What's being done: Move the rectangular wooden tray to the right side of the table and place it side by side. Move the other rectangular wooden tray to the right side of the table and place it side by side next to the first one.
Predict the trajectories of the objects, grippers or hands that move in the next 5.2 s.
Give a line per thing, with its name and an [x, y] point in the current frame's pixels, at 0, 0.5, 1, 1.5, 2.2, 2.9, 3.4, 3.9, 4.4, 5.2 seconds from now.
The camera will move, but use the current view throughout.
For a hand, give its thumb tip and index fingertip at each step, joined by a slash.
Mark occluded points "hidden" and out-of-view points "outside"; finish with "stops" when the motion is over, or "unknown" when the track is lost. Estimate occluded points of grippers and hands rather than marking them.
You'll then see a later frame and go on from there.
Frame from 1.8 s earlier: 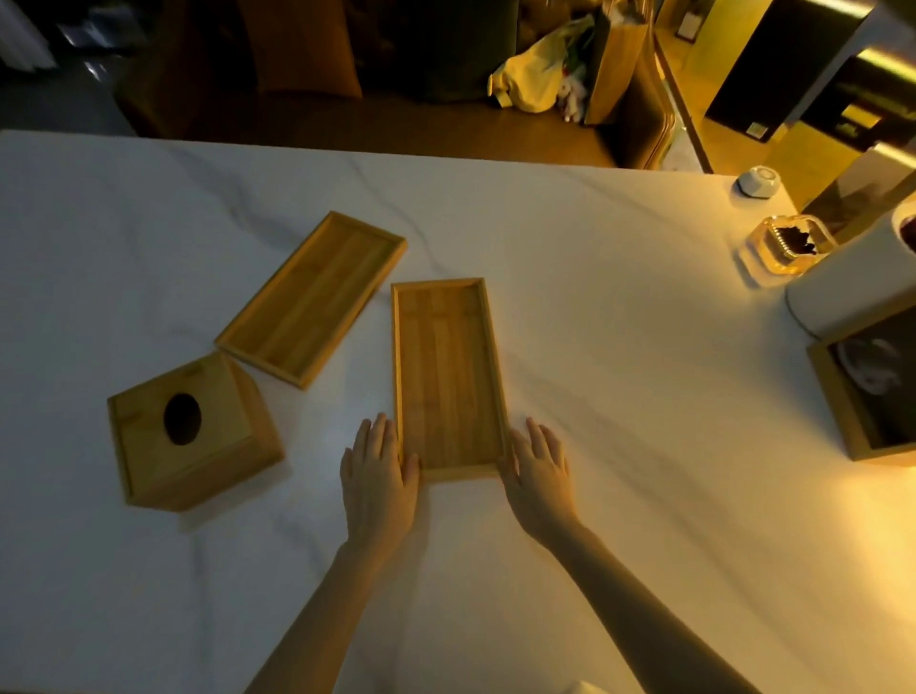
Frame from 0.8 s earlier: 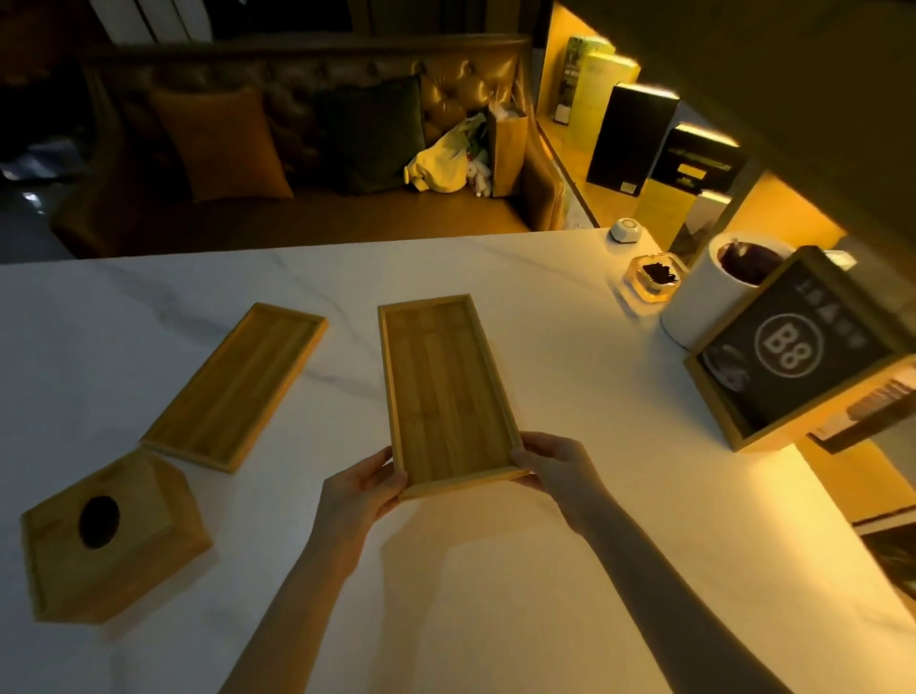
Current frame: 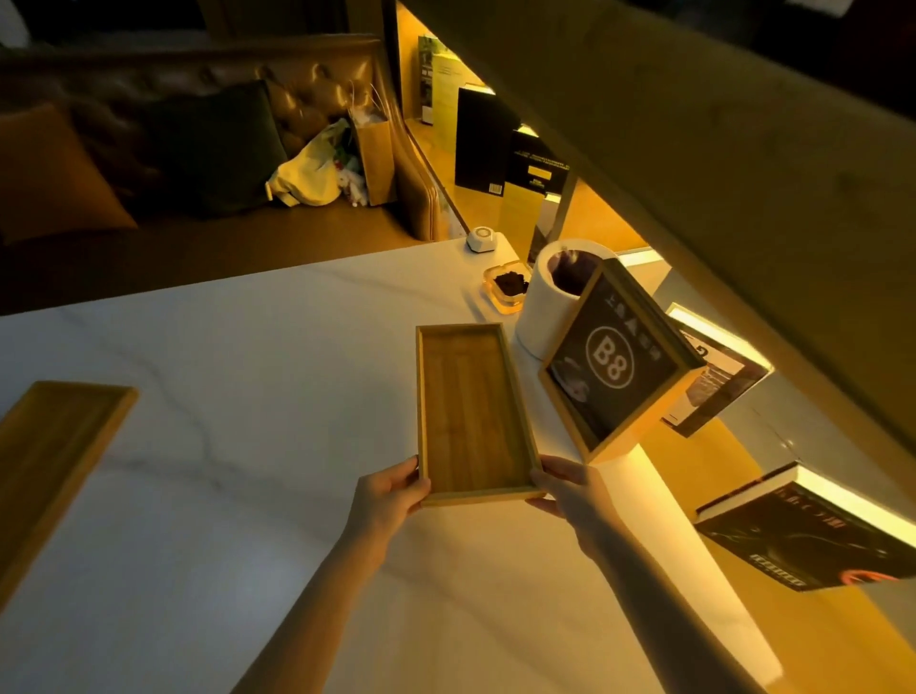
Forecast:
rectangular wooden tray: [472, 411] [492, 402] [491, 397] [490, 396] [496, 400] [500, 403] [501, 399] [508, 390] stops
rectangular wooden tray: [46, 465] [46, 465] [46, 465] [46, 465] [46, 465] [46, 465] [46, 465] [46, 465] [46, 465] [128, 477]
left hand: [427, 480]/[427, 459] [458, 457]/[454, 436] [466, 460]/[456, 440] [479, 482]/[461, 440] [508, 513]/[481, 467] [523, 514]/[500, 458] [519, 506]/[499, 459] [407, 460]/[395, 469] [3, 520]/outside outside
right hand: [529, 469]/[526, 463] [549, 449]/[549, 442] [557, 447]/[553, 436] [555, 462]/[554, 441] [553, 486]/[559, 454] [560, 482]/[565, 462] [557, 488]/[564, 470] [469, 446]/[474, 447] [171, 494]/[198, 497] outside/[25, 543]

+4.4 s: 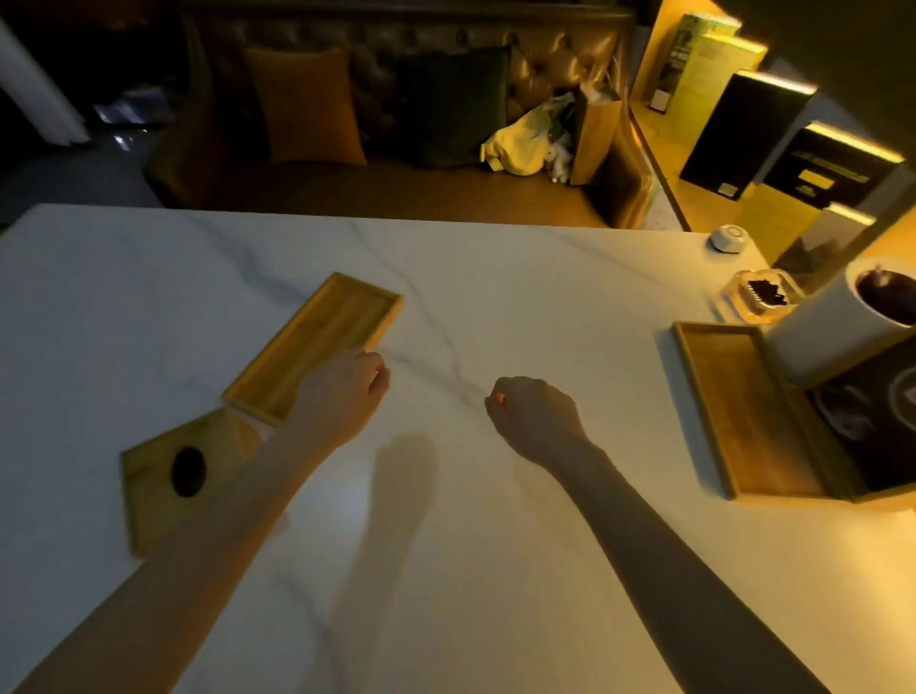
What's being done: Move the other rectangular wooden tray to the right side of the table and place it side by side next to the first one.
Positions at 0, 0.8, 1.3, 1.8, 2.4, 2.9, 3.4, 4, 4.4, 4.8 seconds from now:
rectangular wooden tray: [312, 345] [326, 354] [326, 350] [351, 338] [493, 335] [625, 374] [636, 395] [632, 393] stops
left hand: [382, 367]/[370, 381] [245, 381]/[243, 385] [248, 380]/[253, 363] [278, 374]/[283, 357] [428, 399]/[427, 368] [591, 430]/[591, 412] [611, 447]/[626, 430] [605, 445]/[595, 421] [605, 451]/[590, 429] [600, 456]/[586, 435]
right hand: [493, 389]/[500, 400] [306, 427]/[332, 392] [311, 406]/[311, 403] [361, 393]/[366, 387] [532, 422]/[531, 405] [691, 461]/[681, 445] [708, 464]/[697, 453] [697, 462]/[688, 453] [695, 465]/[691, 460] [698, 468]/[694, 464]

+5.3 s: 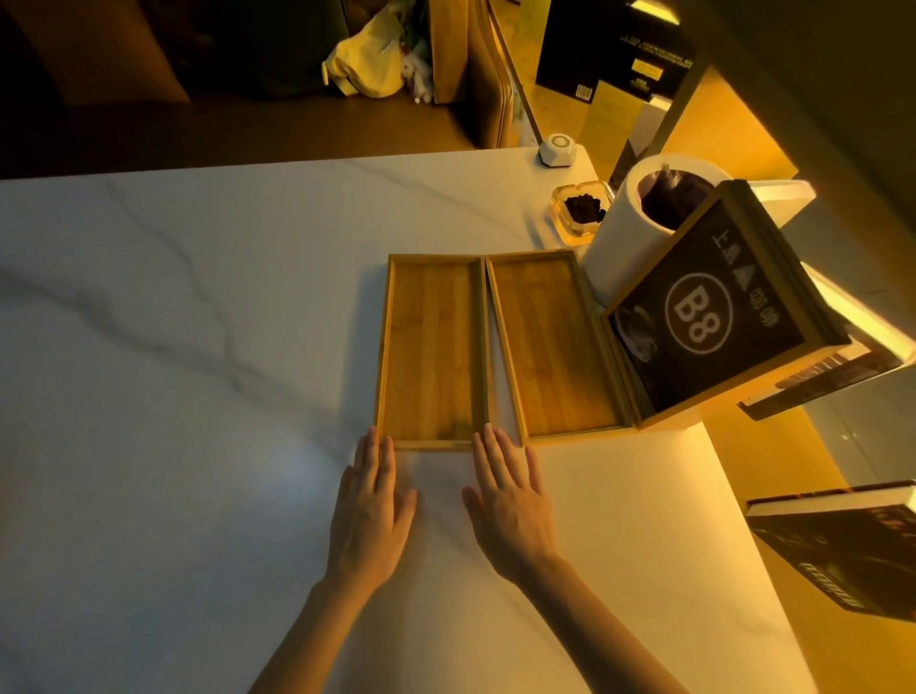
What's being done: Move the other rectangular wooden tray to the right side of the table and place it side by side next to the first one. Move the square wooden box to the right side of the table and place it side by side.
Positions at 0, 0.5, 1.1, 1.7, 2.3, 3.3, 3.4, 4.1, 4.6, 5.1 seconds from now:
square wooden box with oval hole: outside outside outside outside outside outside outside outside [238, 435] [527, 484]
left hand: [417, 478]/[385, 435] [432, 492]/[403, 443] [445, 509]/[418, 455] [441, 505]/[418, 447] [186, 460]/[203, 470] outside outside outside [109, 440]/[129, 407] [473, 478]/[473, 479]
right hand: [463, 476]/[478, 445] [483, 477]/[495, 454] [495, 488]/[508, 451] [491, 484]/[501, 433] [306, 413]/[335, 425] outside outside outside [240, 503]/[237, 524] [596, 555]/[583, 540]

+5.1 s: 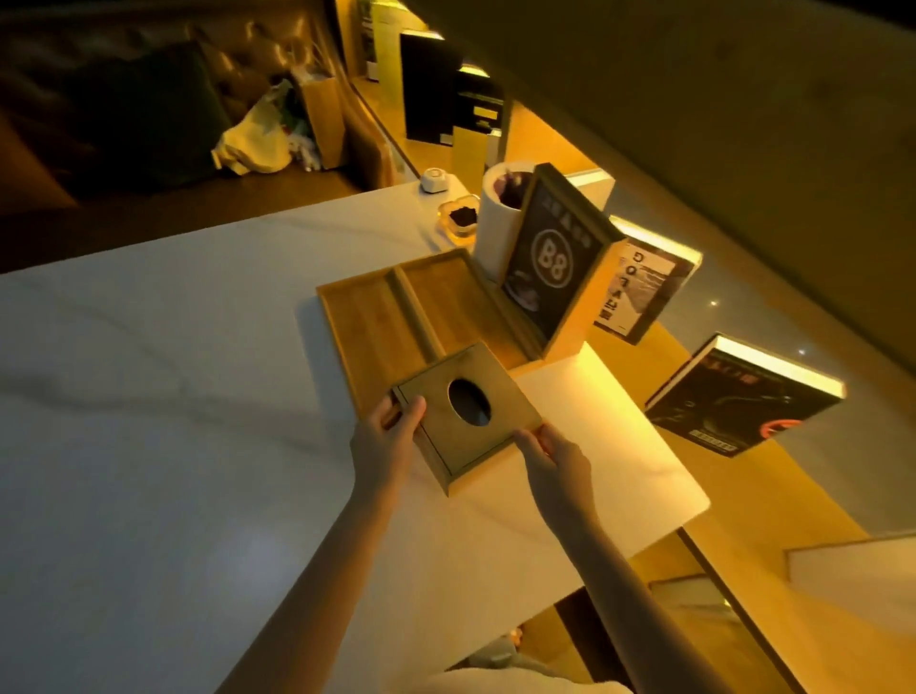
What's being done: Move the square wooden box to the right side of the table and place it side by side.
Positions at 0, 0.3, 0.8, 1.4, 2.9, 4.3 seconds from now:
square wooden box with oval hole: [467, 411] [521, 420] [537, 424] [544, 416] [569, 394] [601, 362]
left hand: [419, 396]/[421, 403] [489, 405]/[485, 409] [513, 406]/[498, 402] [568, 436]/[515, 399] [560, 416]/[538, 366] [562, 352]/[546, 342]
right hand: [519, 422]/[512, 424] [583, 417]/[574, 420] [601, 414]/[592, 417] [583, 442]/[594, 395] [564, 429]/[595, 401] [575, 377]/[583, 346]

